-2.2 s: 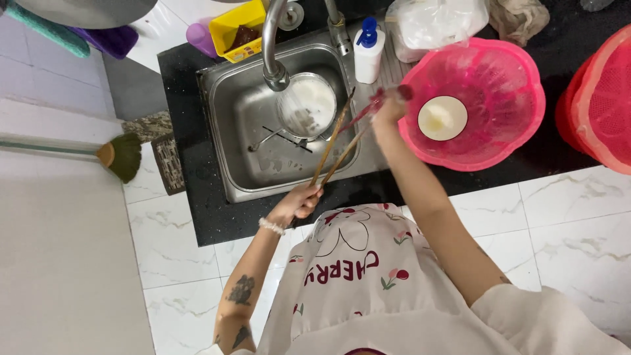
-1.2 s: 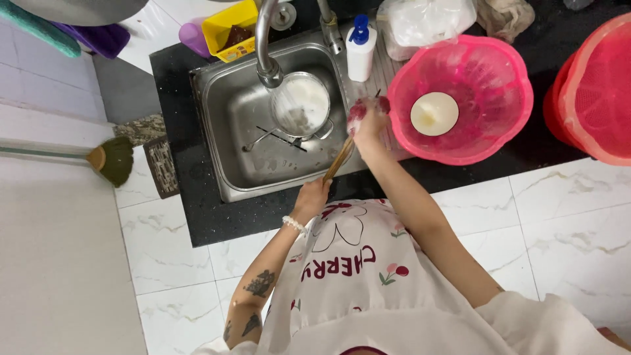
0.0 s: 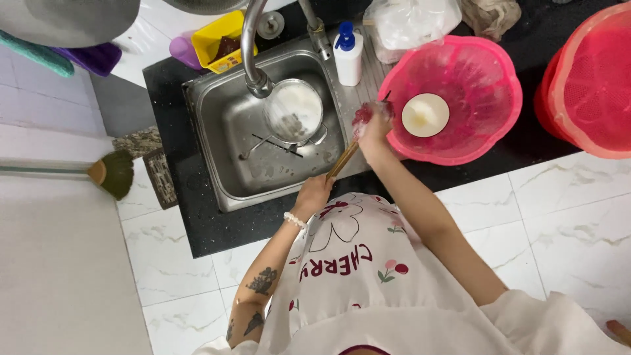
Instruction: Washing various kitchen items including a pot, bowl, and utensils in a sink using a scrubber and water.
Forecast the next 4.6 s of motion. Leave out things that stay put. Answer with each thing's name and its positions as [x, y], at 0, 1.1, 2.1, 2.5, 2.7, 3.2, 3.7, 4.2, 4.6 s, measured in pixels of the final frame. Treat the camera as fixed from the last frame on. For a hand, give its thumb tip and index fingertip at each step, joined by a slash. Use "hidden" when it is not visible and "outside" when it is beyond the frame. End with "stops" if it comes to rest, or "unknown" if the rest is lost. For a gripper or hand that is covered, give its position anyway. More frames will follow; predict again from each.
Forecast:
pair of long wooden chopsticks: [349, 153] [366, 150] [386, 146] [381, 149] [375, 146] [378, 137] [426, 98] [410, 99] [410, 99]
red mesh scrubber: [369, 115] [401, 101] [435, 96] [429, 98] [408, 109] [489, 81] [509, 129] [475, 136] [441, 146]
left hand: [331, 176]/[330, 190] [345, 175]/[341, 189] [356, 175]/[351, 189] [353, 175]/[349, 190] [355, 170]/[350, 184] [351, 172]/[346, 183] [393, 118]/[393, 109] [351, 135]/[344, 122] [284, 159]/[282, 162]
right hand: [368, 103]/[379, 104] [406, 89]/[410, 91] [438, 81]/[436, 82] [430, 81]/[434, 89] [415, 90]/[422, 97] [497, 57]/[504, 64] [538, 108]/[526, 113] [477, 139]/[483, 122] [446, 142]/[447, 131]

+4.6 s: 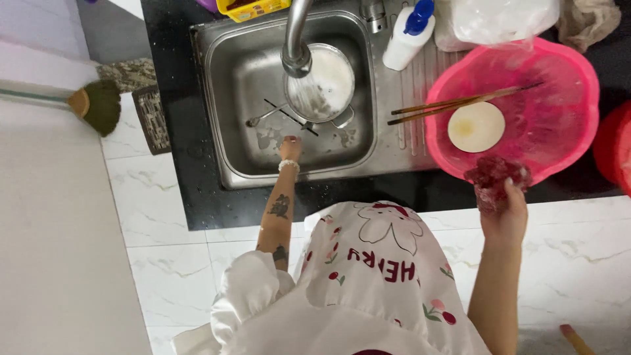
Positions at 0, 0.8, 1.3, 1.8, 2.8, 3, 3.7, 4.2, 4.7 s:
red mesh scrubber: [497, 179] [486, 184] [444, 168] [334, 144] [348, 131] [376, 124] [369, 125] [380, 122] [407, 116]
orange-handled knife: hidden hidden [270, 124] [305, 152] [327, 124] [318, 93] [369, 112] [379, 114] [388, 137]
left hand: [298, 138]/[296, 139] [298, 120]/[296, 128] [251, 131]/[251, 132] [281, 133]/[277, 134] [335, 125]/[335, 133] [323, 99]/[324, 105] [361, 139]/[359, 135] [365, 143]/[367, 150] [381, 150]/[380, 161]
right hand: [507, 179]/[508, 164] [495, 185]/[496, 173] [439, 167]/[450, 154] [327, 160]/[331, 134] [326, 145]/[340, 128] [356, 120]/[374, 113] [360, 125]/[367, 115] [371, 131]/[378, 119] [390, 120]/[401, 109]

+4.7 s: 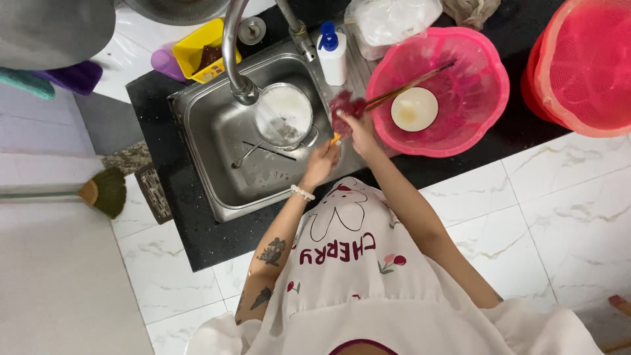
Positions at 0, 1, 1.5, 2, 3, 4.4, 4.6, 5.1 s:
red mesh scrubber: [346, 108] [416, 114] [525, 76] [477, 103] [435, 177] [434, 108] [504, 85] [482, 90]
orange-handled knife: [340, 132] [423, 96] [424, 123] [417, 89] stops
black chopstick: [269, 150] [269, 150] [269, 150] [269, 150] [285, 164] [407, 133] [407, 127] [434, 109]
left hand: [337, 143]/[339, 153] [407, 127]/[401, 128] [416, 139]/[409, 150] [383, 128]/[382, 113] [289, 170]/[279, 169] [384, 143]/[383, 157] [365, 148]/[365, 159] [369, 136]/[368, 135]
right hand: [332, 115]/[341, 106] [410, 104]/[415, 102] [518, 69]/[526, 65] [476, 103]/[483, 89] [438, 179]/[450, 175] [429, 97]/[431, 95] [489, 76]/[497, 74] [499, 76]/[486, 72]

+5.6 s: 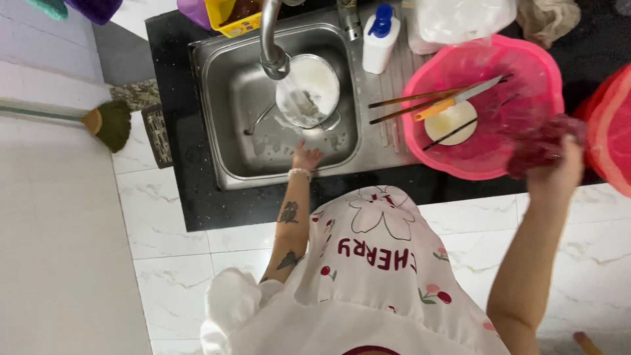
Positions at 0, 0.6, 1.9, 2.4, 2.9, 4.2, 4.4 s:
red mesh scrubber: [545, 145] [532, 158] [536, 180] [519, 169] [492, 152] [308, 169] [299, 163]
small steel pot with two handles: [307, 91] [298, 101] [238, 128] [212, 121] [234, 128] [311, 164] [312, 166]
left hand: [303, 138]/[305, 143] [309, 130]/[309, 131] [237, 153]/[237, 155] [201, 158]/[206, 157] [198, 165]/[203, 165] [276, 181]/[265, 173] [272, 177]/[268, 170]
right hand: [562, 136]/[559, 126] [545, 152]/[542, 147] [555, 179]/[551, 167] [537, 164]/[532, 151] [506, 146]/[504, 133] [325, 179]/[311, 166] [305, 157]/[298, 152]

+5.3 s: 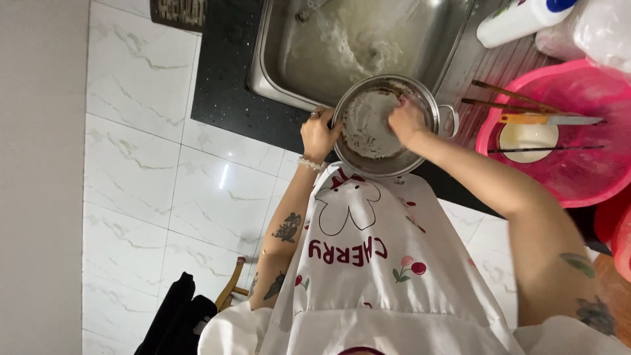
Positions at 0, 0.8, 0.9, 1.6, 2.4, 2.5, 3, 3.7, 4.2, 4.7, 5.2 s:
red mesh scrubber: [402, 102] [382, 157] [405, 151] [361, 122] [433, 120] [385, 150] [405, 141] [372, 124] [404, 114] [469, 131] [475, 158]
small steel pot with two handles: [385, 126] [387, 126] [396, 126] [407, 110] [413, 125] [414, 126] [415, 128] [413, 121] [394, 105] [361, 37] [387, 16]
left hand: [339, 117]/[336, 111] [343, 120]/[339, 112] [349, 120]/[345, 112] [344, 102]/[347, 120] [364, 115]/[358, 109] [365, 114]/[360, 111] [362, 117]/[360, 115] [364, 116]/[356, 111] [355, 117]/[345, 100] [330, 65]/[328, 65] [352, 38]/[350, 40]
right hand: [398, 121]/[398, 123] [391, 140]/[392, 144] [403, 116]/[405, 118] [356, 128]/[360, 121] [419, 152]/[417, 149] [383, 160]/[380, 147] [390, 136]/[389, 132] [370, 131]/[371, 120] [406, 125]/[411, 104] [482, 132]/[480, 122] [485, 164]/[485, 152]

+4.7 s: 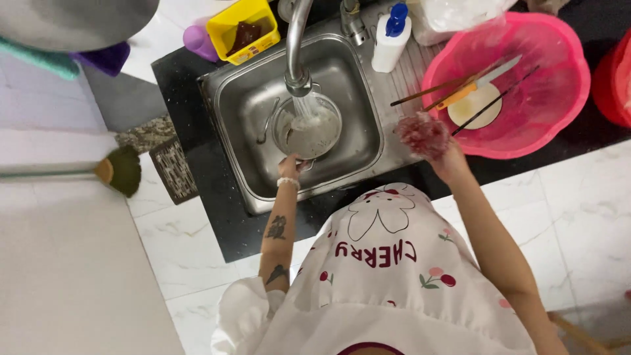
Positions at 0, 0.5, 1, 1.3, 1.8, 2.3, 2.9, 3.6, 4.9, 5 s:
red mesh scrubber: [422, 134] [444, 149] [391, 137] [341, 153] [306, 112] [310, 89] [306, 92] [307, 99] [303, 109] [312, 106]
small steel pot with two handles: [307, 126] [316, 100] stops
left hand: [300, 157]/[299, 157] [304, 129]/[303, 130] [312, 125]/[308, 119] [329, 138]/[352, 135] [302, 103]/[305, 103] [287, 74]/[300, 75] [297, 73]/[304, 75] [297, 77]/[309, 84] [285, 81]/[299, 87] [296, 83]/[308, 89]
right hand: [430, 129]/[424, 122] [454, 147]/[448, 139] [401, 125]/[397, 133] [336, 147]/[341, 134] [384, 159]/[390, 143] [433, 167]/[440, 153] [436, 165]/[439, 154] [428, 162]/[432, 152] [292, 93]/[306, 95] [301, 87]/[314, 62]

